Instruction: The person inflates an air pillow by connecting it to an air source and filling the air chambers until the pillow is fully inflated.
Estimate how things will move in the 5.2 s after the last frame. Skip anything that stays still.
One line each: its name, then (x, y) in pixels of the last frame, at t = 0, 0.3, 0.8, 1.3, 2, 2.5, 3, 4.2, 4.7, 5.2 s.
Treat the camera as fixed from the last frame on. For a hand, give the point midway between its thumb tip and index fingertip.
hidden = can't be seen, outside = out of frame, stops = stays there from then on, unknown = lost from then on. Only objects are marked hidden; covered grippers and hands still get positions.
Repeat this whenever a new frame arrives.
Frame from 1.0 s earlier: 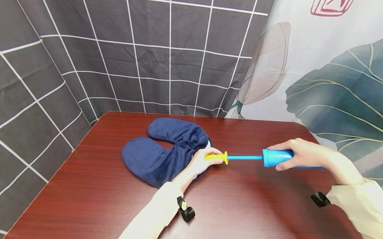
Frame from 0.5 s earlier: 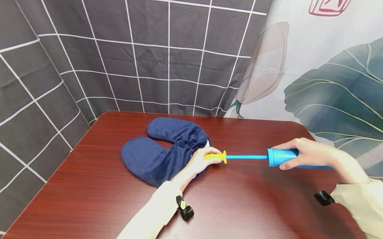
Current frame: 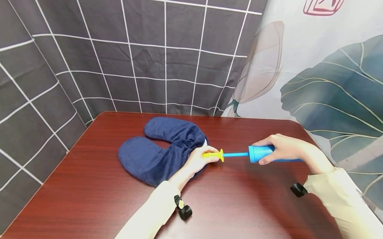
blue hand pump with yellow nozzle: (256, 155) (250, 154) (238, 155) (236, 155) (259, 154) (273, 154) (259, 153) (237, 157) (247, 156) (264, 158)
right hand: (259, 156) (250, 156) (237, 156) (234, 157) (263, 156) (279, 154) (263, 156) (232, 159) (247, 158) (268, 159)

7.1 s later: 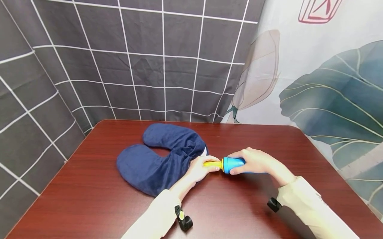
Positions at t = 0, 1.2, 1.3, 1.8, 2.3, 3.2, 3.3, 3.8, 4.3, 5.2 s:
blue hand pump with yellow nozzle: (236, 165) (272, 165) (273, 165) (272, 165) (260, 162) (239, 160) (237, 161) (237, 160) (252, 159) (267, 160)
right hand: (231, 167) (279, 165) (280, 165) (278, 165) (263, 163) (235, 162) (232, 162) (234, 161) (252, 160) (272, 161)

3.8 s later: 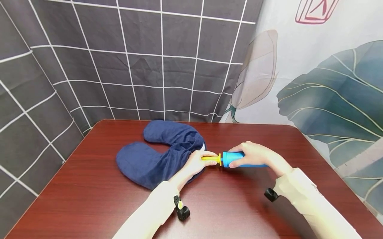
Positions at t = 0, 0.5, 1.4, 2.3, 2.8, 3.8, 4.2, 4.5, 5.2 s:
blue hand pump with yellow nozzle: (235, 159) (250, 158) (266, 159) (240, 157) (231, 157) (253, 156) (265, 156) (267, 156) (251, 157)
right hand: (232, 161) (251, 159) (270, 159) (239, 159) (227, 159) (256, 158) (271, 157) (272, 157) (253, 159)

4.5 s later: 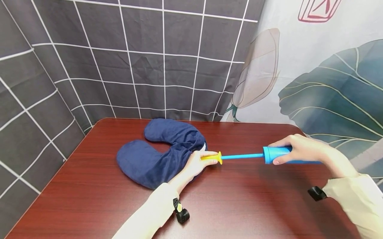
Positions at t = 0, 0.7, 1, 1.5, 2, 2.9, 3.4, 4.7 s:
blue hand pump with yellow nozzle: (269, 155) (253, 156) (245, 157) (235, 157) (233, 157) (256, 157) (268, 156) (241, 156)
right hand: (274, 156) (254, 158) (245, 158) (231, 158) (230, 159) (259, 159) (274, 157) (238, 158)

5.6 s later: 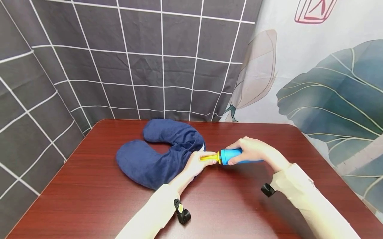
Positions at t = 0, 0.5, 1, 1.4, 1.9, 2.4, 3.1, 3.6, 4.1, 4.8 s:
blue hand pump with yellow nozzle: (233, 157) (248, 156) (262, 155) (266, 155) (254, 156) (239, 156) (232, 157) (242, 155) (257, 154) (259, 154)
right hand: (231, 158) (248, 157) (266, 156) (271, 156) (255, 157) (236, 158) (227, 158) (241, 157) (261, 156) (263, 156)

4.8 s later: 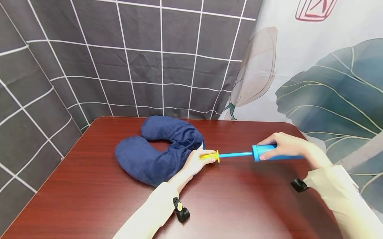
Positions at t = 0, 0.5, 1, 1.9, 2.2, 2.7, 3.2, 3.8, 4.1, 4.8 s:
blue hand pump with yellow nozzle: (259, 153) (243, 154) (231, 154) (243, 155) (253, 154) (265, 154) (253, 154) (233, 155) (231, 155) (239, 156)
right hand: (262, 154) (242, 155) (225, 155) (242, 155) (255, 155) (270, 155) (254, 155) (227, 155) (225, 156) (236, 156)

